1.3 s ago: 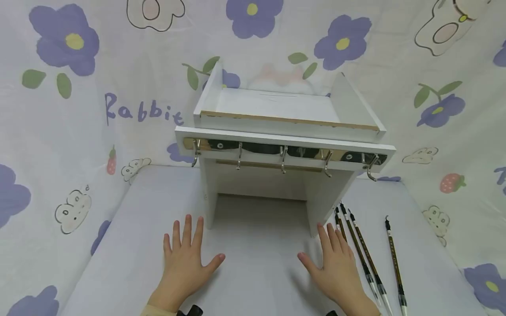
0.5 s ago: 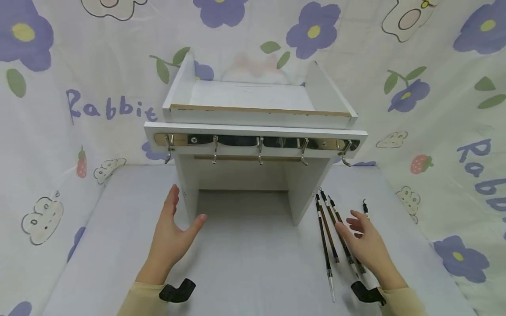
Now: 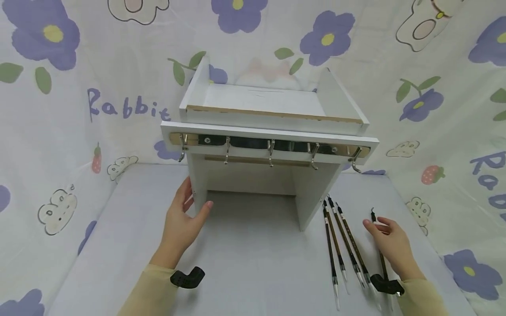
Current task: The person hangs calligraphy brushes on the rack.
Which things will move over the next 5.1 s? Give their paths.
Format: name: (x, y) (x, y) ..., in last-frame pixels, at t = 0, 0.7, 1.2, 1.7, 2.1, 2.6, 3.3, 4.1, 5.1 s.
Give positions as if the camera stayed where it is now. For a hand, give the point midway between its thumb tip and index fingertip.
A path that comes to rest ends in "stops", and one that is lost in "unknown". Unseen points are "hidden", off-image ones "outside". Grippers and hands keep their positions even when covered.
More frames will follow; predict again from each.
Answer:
dark brown calligraphy brush: (382, 258) (382, 258) (382, 254) (380, 255) (382, 253) (389, 237) hidden hidden hidden
left hand: (210, 186) (208, 176) stops
right hand: (366, 214) (369, 221) (368, 228) (369, 226) (370, 223) (368, 207) (363, 202) (346, 209) (346, 207)

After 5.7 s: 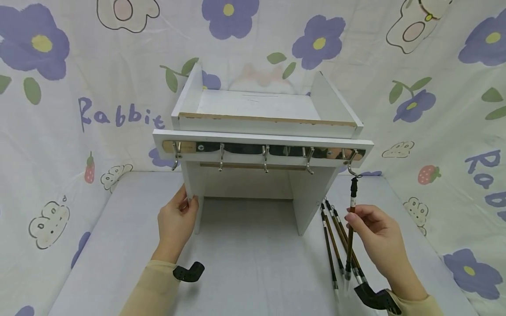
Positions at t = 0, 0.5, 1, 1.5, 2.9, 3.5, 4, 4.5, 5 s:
dark brown calligraphy brush: (350, 237) (346, 235) (322, 242) (331, 236) (345, 240) (347, 233) stops
right hand: (344, 210) (344, 206) (319, 214) (330, 206) (341, 203) (348, 206) (345, 204) stops

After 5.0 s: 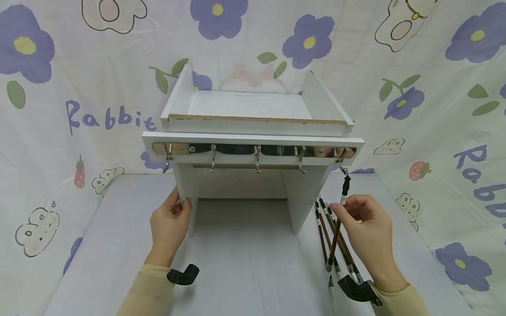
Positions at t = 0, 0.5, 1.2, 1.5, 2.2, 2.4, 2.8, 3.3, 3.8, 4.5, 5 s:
dark brown calligraphy brush: (337, 229) (323, 218) (320, 210) (323, 211) (320, 207) stops
reddish-brown calligraphy brush: (345, 247) (345, 247) (345, 247) (345, 247) (345, 247) (345, 247) (345, 247) (341, 242) (343, 243) (347, 245) (360, 235)
right hand: (334, 202) (324, 195) (321, 194) (323, 195) (334, 197) (333, 204) (334, 218) (332, 223) (333, 223) (334, 224) (348, 211)

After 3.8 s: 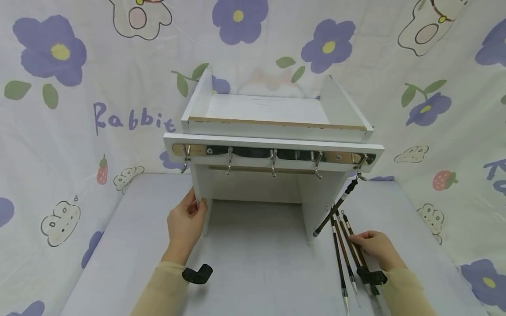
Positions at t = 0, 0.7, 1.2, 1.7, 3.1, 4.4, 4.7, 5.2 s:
reddish-brown calligraphy brush: (360, 253) (363, 255) (377, 245) (376, 238) (345, 234) (327, 233) stops
right hand: (348, 232) (349, 232) (365, 219) (369, 213) (339, 215) (320, 215) stops

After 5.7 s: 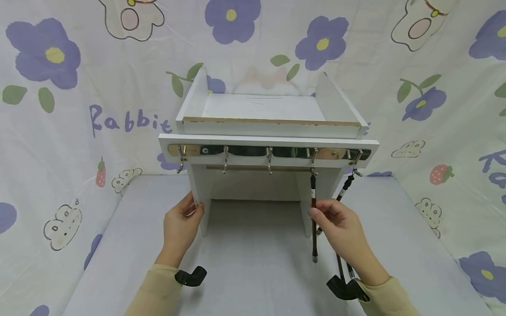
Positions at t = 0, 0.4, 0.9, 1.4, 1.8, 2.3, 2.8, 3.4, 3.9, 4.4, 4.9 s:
reddish-brown calligraphy brush: (314, 224) (305, 214) (301, 209) stops
right hand: (310, 206) (305, 202) (301, 198) (302, 199) (306, 199) (336, 206) (349, 213) (342, 217) (340, 223) stops

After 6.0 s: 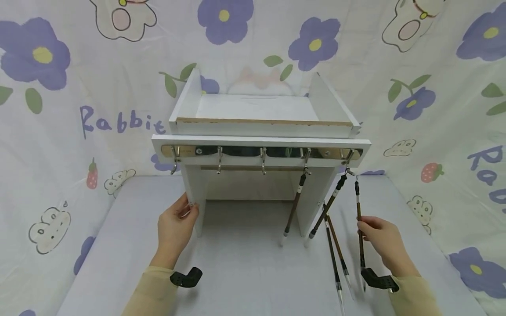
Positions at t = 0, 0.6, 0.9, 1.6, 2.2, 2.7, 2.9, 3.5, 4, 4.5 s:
brown calligraphy brush: (361, 232) (373, 214) (373, 214) (357, 215) (334, 221) (312, 226) (307, 225) (291, 221) stops
right hand: (352, 214) (364, 200) (366, 198) (351, 205) (329, 211) (308, 218) (303, 219) (291, 217) stops

